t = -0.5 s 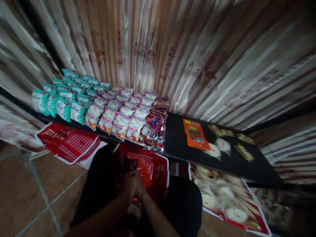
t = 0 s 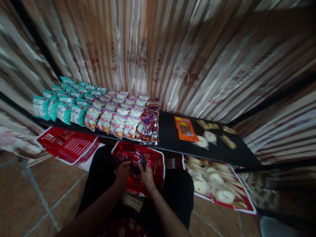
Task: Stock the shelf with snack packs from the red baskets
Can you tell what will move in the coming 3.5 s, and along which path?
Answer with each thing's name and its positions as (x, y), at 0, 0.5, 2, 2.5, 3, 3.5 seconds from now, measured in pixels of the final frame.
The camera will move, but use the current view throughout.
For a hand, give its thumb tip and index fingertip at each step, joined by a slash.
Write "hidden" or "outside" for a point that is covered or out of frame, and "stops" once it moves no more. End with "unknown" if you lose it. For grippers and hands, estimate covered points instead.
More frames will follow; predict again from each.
dark red and silver snack pack: (137, 165) (144, 164) (155, 102) (153, 101) stops
left hand: (130, 168)/(130, 163) (140, 168)/(138, 168) (152, 114)/(153, 108) stops
right hand: (140, 164)/(138, 163) (148, 159)/(146, 161) (159, 101)/(160, 99) (156, 101)/(156, 101) stops

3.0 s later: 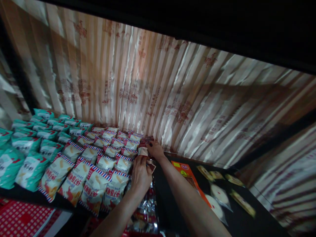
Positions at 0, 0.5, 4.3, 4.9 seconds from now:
dark red and silver snack pack: (146, 150) (146, 152) (146, 166) hidden
dark red and silver snack pack: hidden hidden outside (150, 172)
right hand: (148, 144)/(149, 144) (149, 146)/(150, 142) outside (158, 161)/(158, 159)

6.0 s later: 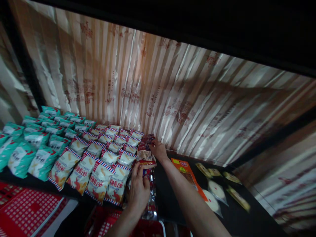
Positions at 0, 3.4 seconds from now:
dark red and silver snack pack: (147, 155) (151, 148)
left hand: (143, 177)/(143, 165) (150, 148)/(148, 143)

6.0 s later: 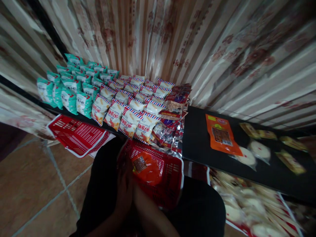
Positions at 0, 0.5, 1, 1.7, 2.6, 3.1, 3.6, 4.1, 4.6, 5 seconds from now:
dark red and silver snack pack: hidden hidden (122, 165) (158, 198) (182, 178) (191, 158) (178, 125) (175, 119) (173, 115) (172, 114)
left hand: (128, 181)/(127, 171) (128, 184)/(127, 176) (126, 184)/(124, 174) (145, 198)/(144, 177) (173, 195)/(168, 188) (172, 172)/(166, 156) (169, 148)/(167, 132) (165, 144)/(167, 129) (167, 140)/(169, 125) (166, 137)/(168, 124)

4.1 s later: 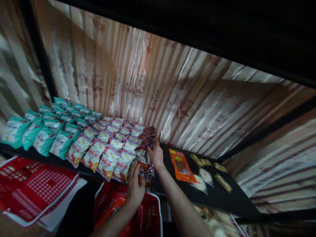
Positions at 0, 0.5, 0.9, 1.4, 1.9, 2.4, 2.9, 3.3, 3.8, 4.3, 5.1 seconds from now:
left hand: (140, 178)/(141, 164) (141, 174)/(142, 160) (140, 172)/(141, 159) stops
right hand: (150, 147)/(153, 138) (149, 147)/(155, 135) (148, 146)/(149, 139) (143, 144)/(141, 138) (142, 144)/(140, 140) (141, 144)/(139, 140) (142, 144)/(140, 140) (142, 144)/(140, 142) (142, 144)/(140, 141) (142, 143)/(139, 139) (140, 141)/(137, 136)

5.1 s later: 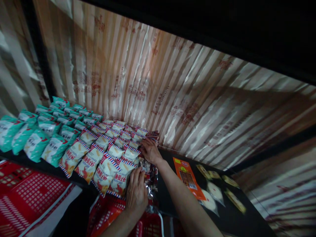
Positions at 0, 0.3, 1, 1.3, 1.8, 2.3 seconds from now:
left hand: (141, 184)/(145, 171) (139, 185)/(144, 171) (138, 191)/(142, 176) (137, 191)/(142, 178) (138, 192)/(142, 179) (138, 193)/(143, 180)
right hand: (142, 149)/(139, 143) (157, 152)/(154, 146) (169, 221)/(166, 208) (164, 219)/(162, 207) (165, 226)/(163, 214) (163, 230)/(161, 217)

